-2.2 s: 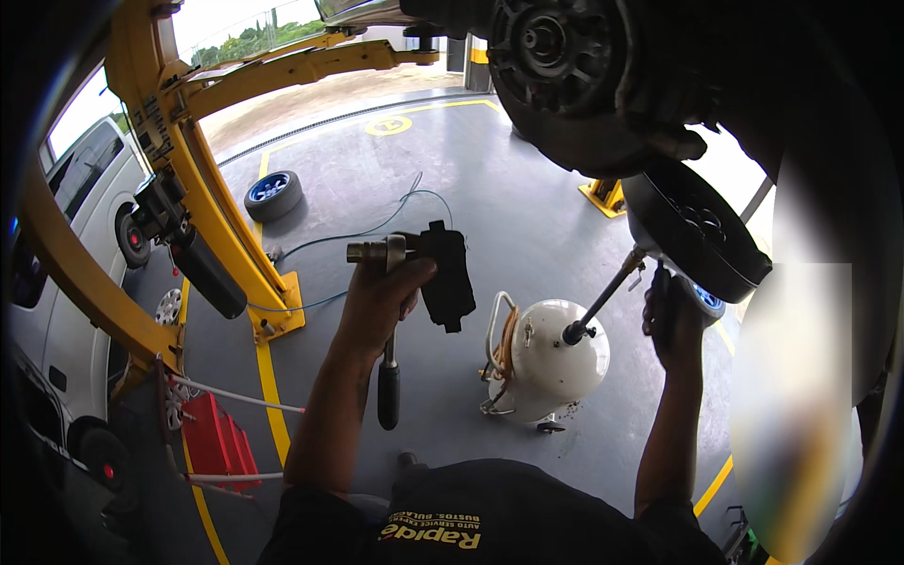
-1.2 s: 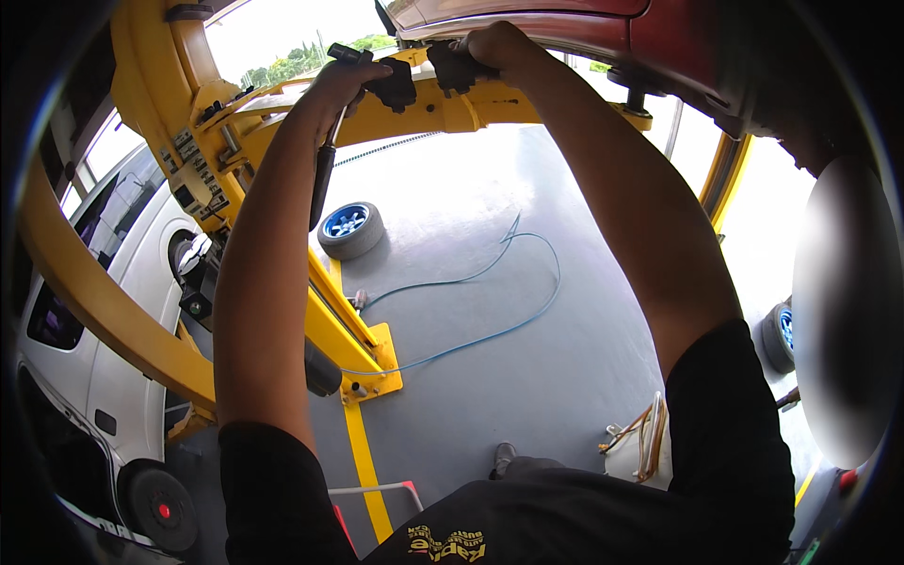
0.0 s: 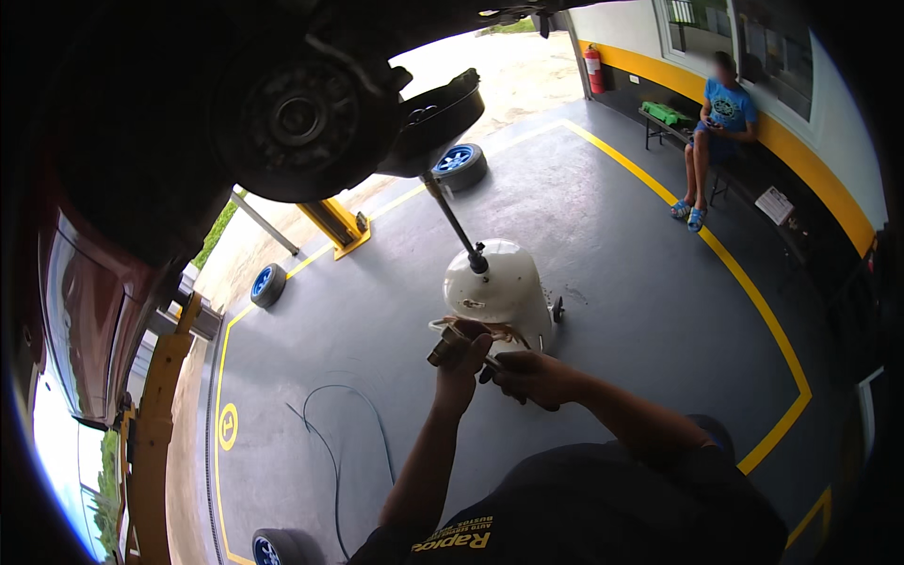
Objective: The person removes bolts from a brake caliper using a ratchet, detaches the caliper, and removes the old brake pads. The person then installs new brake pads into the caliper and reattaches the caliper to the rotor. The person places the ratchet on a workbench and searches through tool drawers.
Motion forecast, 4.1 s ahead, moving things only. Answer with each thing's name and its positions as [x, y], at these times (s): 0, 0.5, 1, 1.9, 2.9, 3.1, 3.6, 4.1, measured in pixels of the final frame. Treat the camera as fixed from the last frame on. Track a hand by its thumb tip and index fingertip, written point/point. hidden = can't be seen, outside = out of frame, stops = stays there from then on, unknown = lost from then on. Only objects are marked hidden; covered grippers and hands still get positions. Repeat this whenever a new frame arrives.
ratchet wrench with socket: [487, 362] [697, 234] [655, 134] [553, 281] [583, 270] [631, 230] [660, 162] [568, 99]
left hand: [479, 340]/[483, 338] [658, 235]/[659, 240] [647, 147]/[640, 150] [192, 363]/[194, 365] [423, 313]/[428, 316] [585, 227]/[589, 239] [645, 148]/[644, 152] [553, 84]/[550, 86]
right hand: [495, 382]/[495, 385] [701, 241]/[698, 242] [663, 140]/[660, 141] [564, 282]/[564, 284] [586, 274]/[586, 278] [642, 236]/[638, 238] [671, 165]/[664, 164] [622, 108]/[624, 114]

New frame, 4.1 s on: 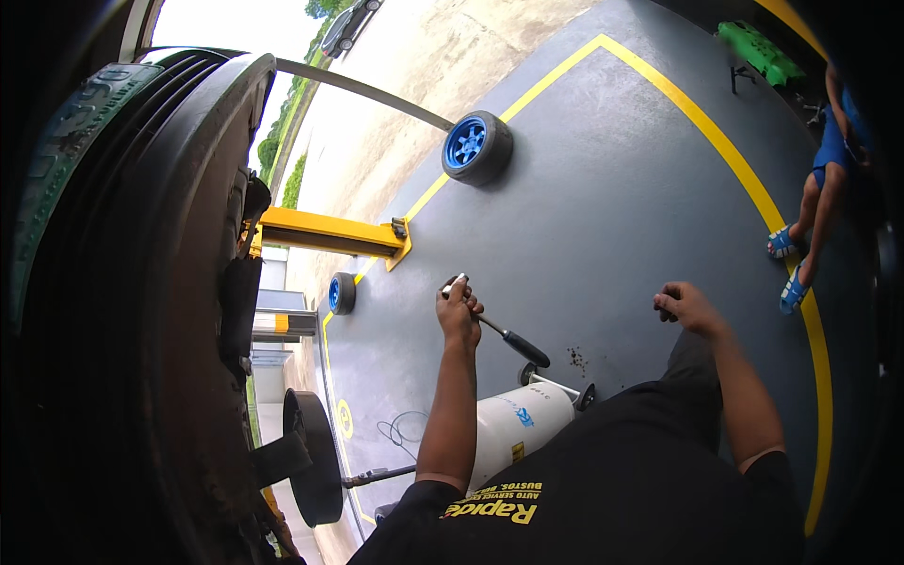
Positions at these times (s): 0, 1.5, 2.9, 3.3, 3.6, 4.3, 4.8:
ratchet wrench with socket: [497, 329] [273, 181] [272, 178] [275, 175] [270, 177] [344, 182] [363, 178]
left hand: [463, 277]/[459, 280] [246, 175]/[251, 178] [244, 184]/[251, 188] [245, 185]/[250, 189] [245, 185]/[251, 189] [251, 178]/[250, 186] [246, 176]/[242, 193]
right hand: [657, 299]/[659, 310] [355, 134]/[359, 139] [274, 190]/[274, 187] [271, 181]/[282, 171] [268, 174]/[275, 176] [344, 181]/[346, 183] [364, 177]/[367, 178]

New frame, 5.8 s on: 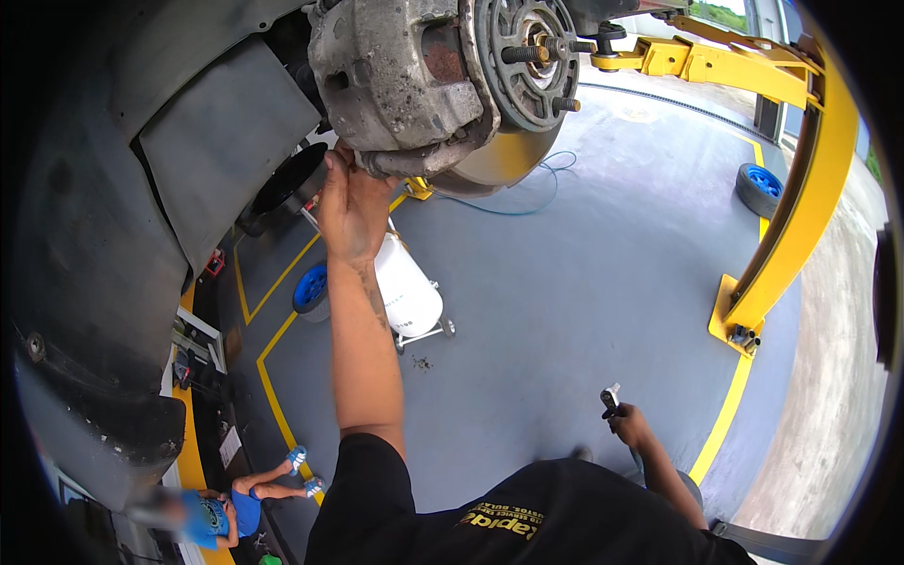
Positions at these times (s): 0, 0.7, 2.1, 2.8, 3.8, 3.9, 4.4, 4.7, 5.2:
ratchet wrench with socket: [616, 412] [606, 418] [609, 427] [605, 427] [624, 376] [634, 357] [669, 305] [671, 298] [696, 295]
caliper bolt: hidden hidden hidden [349, 162] hidden hidden hidden hidden [626, 187]
left hand: [320, 154]/[356, 116] [311, 172]/[357, 153] [313, 174]/[355, 137] [329, 167]/[361, 131] [361, 170]/[377, 136] [362, 160]/[354, 136] [329, 192]/[323, 173] [337, 183]/[331, 170] [624, 188]/[621, 184]
right hand: [613, 421]/[607, 420] [599, 422]/[595, 420] [604, 432]/[597, 430] [599, 430]/[594, 428] [622, 385]/[614, 383] [635, 366]/[627, 364] [671, 311]/[664, 315] [674, 304]/[666, 307] [697, 301]/[690, 303]

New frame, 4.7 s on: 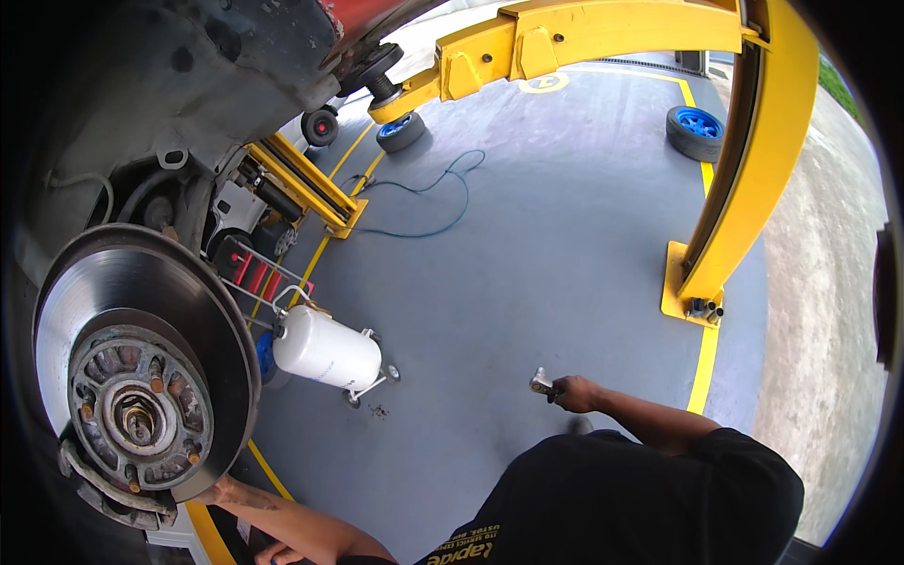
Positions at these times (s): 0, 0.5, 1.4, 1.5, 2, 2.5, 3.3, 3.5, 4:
ratchet wrench with socket: [555, 388] [593, 372] [643, 391] [629, 390] [473, 484] outside [154, 551] [158, 549] [136, 520]
caliper bolt: hidden [453, 288] [469, 23] [469, 23] hidden hidden hidden hidden hidden
grey metal brake caliper: [106, 494] [106, 494] [106, 494] [106, 494] [106, 494] [106, 494] [97, 482] [95, 474] [74, 442]
left hand: [159, 452]/[153, 432] [447, 295]/[447, 283] [501, 141]/[498, 131] [509, 294]/[518, 295] [140, 494]/[140, 462] [126, 493]/[153, 499] [127, 473]/[135, 464] [137, 475]/[144, 464] [131, 446]/[125, 426]
right hand: [558, 398]/[550, 399] [594, 383]/[586, 384] [633, 391]/[630, 391] [617, 393]/[618, 394] [452, 486]/[461, 486] outside [160, 551]/[127, 537] [156, 545]/[133, 540] [151, 561]/[137, 550]

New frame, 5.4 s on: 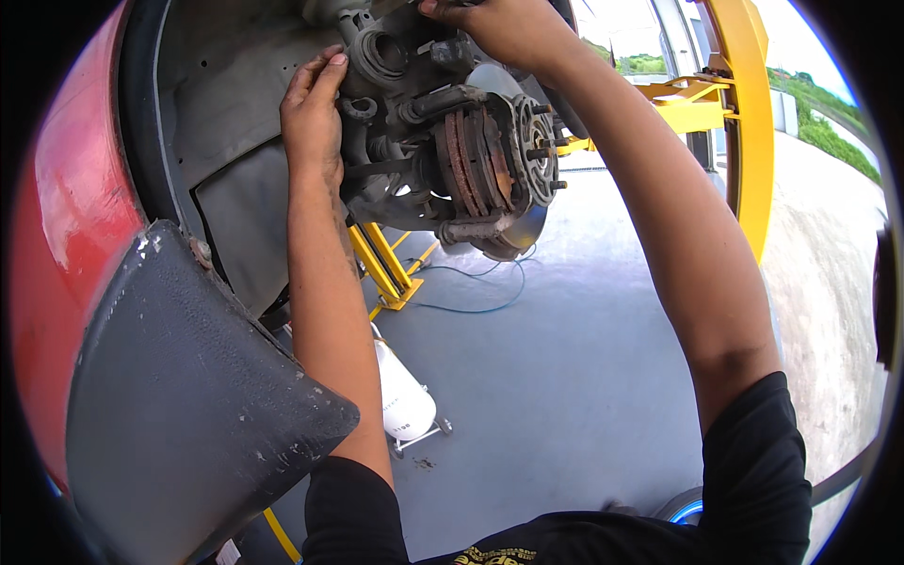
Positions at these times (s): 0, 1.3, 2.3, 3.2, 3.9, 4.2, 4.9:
ratchet wrench with socket: [501, 28] [508, 169] [504, 158] [663, 365] [705, 348] [712, 314] [674, 113]
worn grey brake pad: [455, 162] [443, 193] [385, 216] [610, 425] [653, 363] [652, 314] [641, 107]
worn dark brake pad: [496, 155] [486, 140] hidden [641, 356] [691, 347] [694, 310] [656, 103]
thin metal brake pad clip: hidden hidden hidden hidden [661, 391] [646, 340] hidden
grey metal brake caliper: [395, 49] [409, 78] stops
left hand: [338, 54]/[342, 48] [416, 169]/[438, 168] [363, 219]/[377, 197] [601, 413]/[620, 415] [646, 354]/[659, 361] [652, 293]/[656, 305] [640, 97]/[639, 101]
right hand: [433, 6]/[470, 6] [486, 193]/[509, 131] [501, 171]/[521, 133] [650, 343]/[648, 344] [696, 335]/[693, 342] [699, 299]/[693, 302] [655, 95]/[657, 102]

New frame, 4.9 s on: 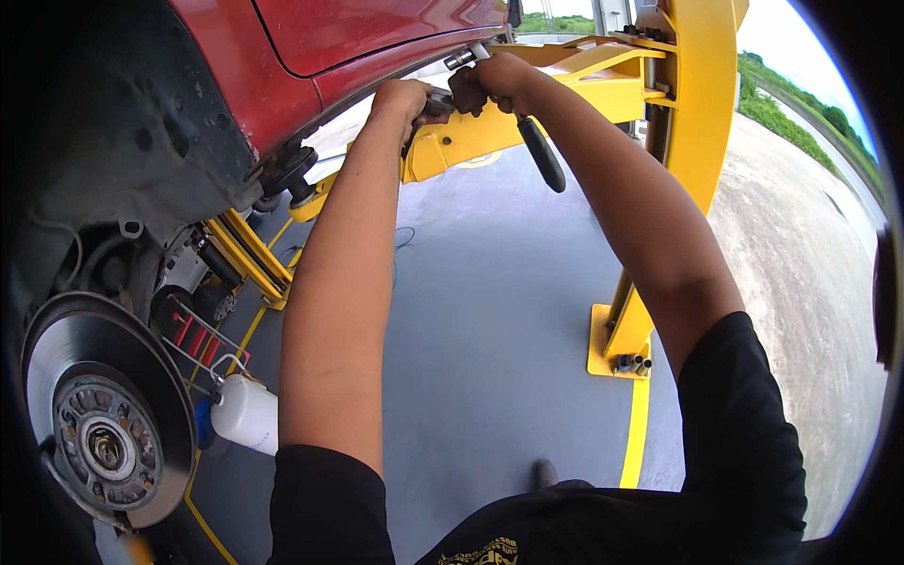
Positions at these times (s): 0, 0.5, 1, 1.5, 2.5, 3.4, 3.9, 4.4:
ratchet wrench with socket: [514, 107] [466, 76] [451, 445] outside hidden hidden hidden hidden
thin metal brake pad clip: hidden hidden [391, 452] outside hidden hidden hidden hidden
left hand: [432, 83]/[435, 90] [417, 91]/[401, 107] [335, 392]/[349, 396] outside unknown
right hand: [466, 74]/[472, 88] [462, 80]/[483, 90] [412, 445]/[407, 428] outside unknown

